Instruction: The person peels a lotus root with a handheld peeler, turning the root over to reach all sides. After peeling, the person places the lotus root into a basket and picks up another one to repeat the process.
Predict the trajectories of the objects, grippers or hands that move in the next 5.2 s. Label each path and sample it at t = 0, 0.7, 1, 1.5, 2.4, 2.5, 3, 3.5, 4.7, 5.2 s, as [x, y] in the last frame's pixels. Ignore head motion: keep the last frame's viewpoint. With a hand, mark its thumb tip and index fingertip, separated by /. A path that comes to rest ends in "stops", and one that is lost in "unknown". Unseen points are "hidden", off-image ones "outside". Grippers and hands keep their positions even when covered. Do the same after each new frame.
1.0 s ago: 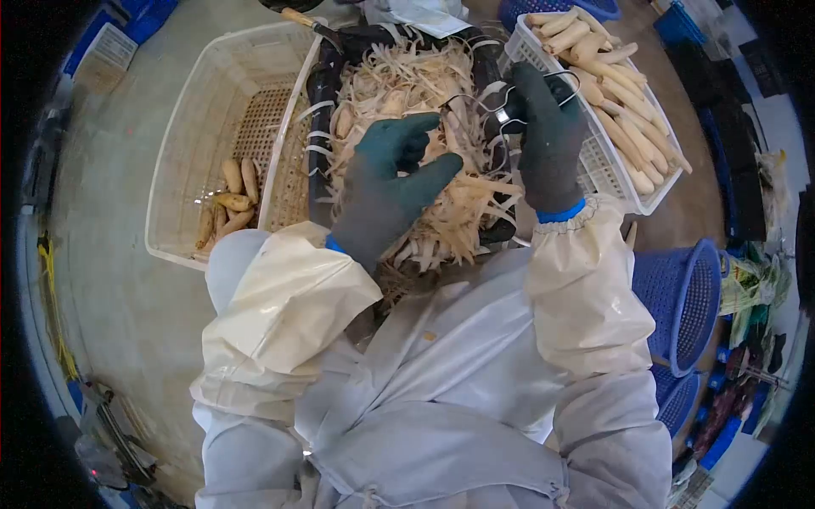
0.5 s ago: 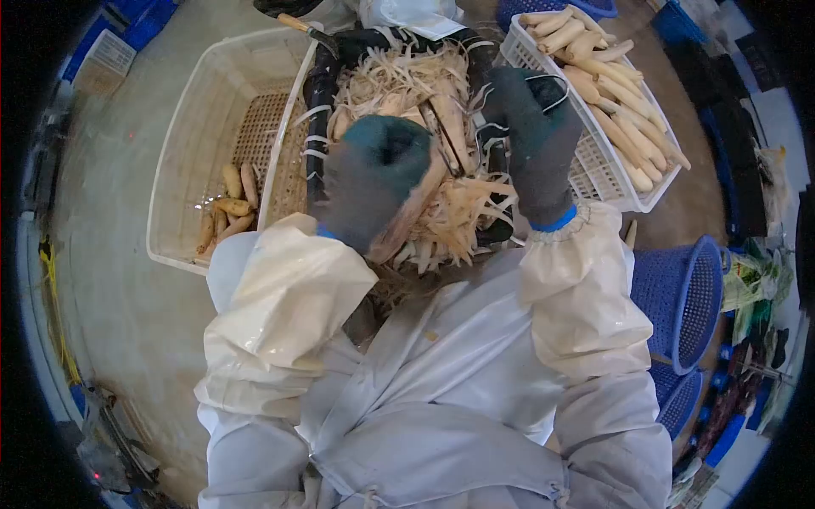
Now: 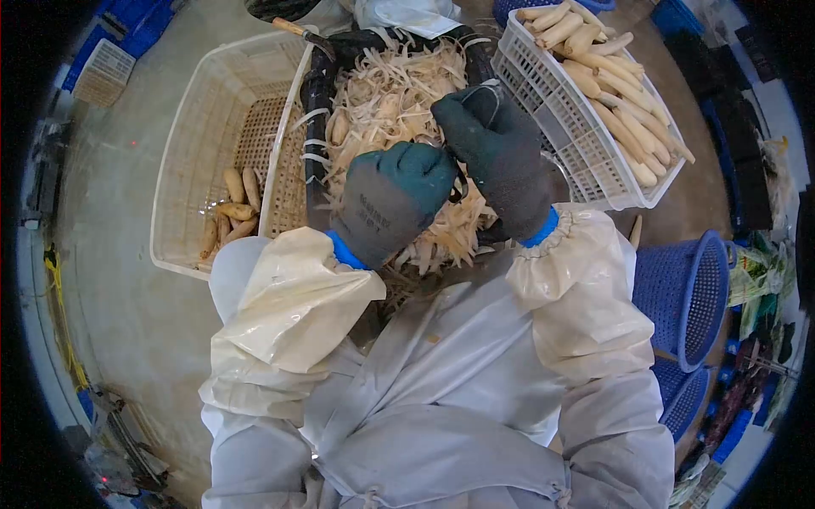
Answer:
metal handheld peeler: [461, 159] [481, 111] [463, 124] [477, 116] [451, 133] [452, 128] [493, 108] [497, 117] [536, 98] [517, 104]
large lotus root: [403, 207] [403, 207] [403, 207] [403, 207] [407, 203] [408, 203] [409, 201] [437, 165] [420, 169] [438, 201]
left hand: [431, 175]/[440, 160] [416, 147]/[423, 134] [430, 155]/[440, 153] [389, 120]/[376, 101] [428, 148]/[415, 129] [422, 143]/[408, 127] [413, 203]/[383, 165] [445, 216]/[419, 168] [408, 171]/[441, 178] [432, 214]/[451, 205]
right hand: [453, 104]/[460, 113] [515, 83]/[499, 80] [500, 90]/[485, 86] [517, 80]/[505, 73] [472, 95]/[471, 88] [477, 91]/[477, 87] [520, 89]/[515, 84] [490, 105]/[497, 89] [562, 72]/[566, 60] [541, 73]/[544, 74]

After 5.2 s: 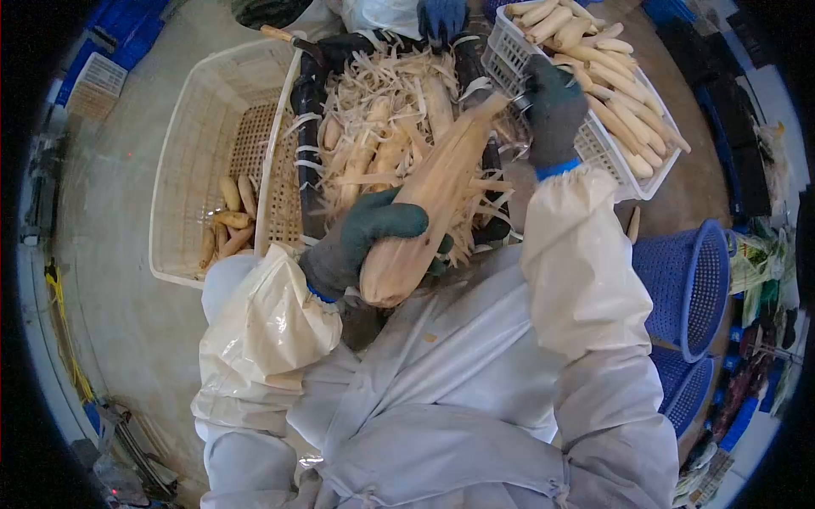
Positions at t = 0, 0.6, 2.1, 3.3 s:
metal handheld peeler: [507, 102] [448, 141] [503, 108] [463, 138]
large lotus root: [428, 204] [412, 211] [381, 159] [428, 178]
left hand: [421, 218]/[443, 207] [386, 176]/[424, 168] [353, 134]/[406, 142] [394, 161]/[433, 160]
right hand: [529, 69]/[532, 70] [463, 97]/[469, 91] [536, 65]/[524, 59] [507, 78]/[499, 61]

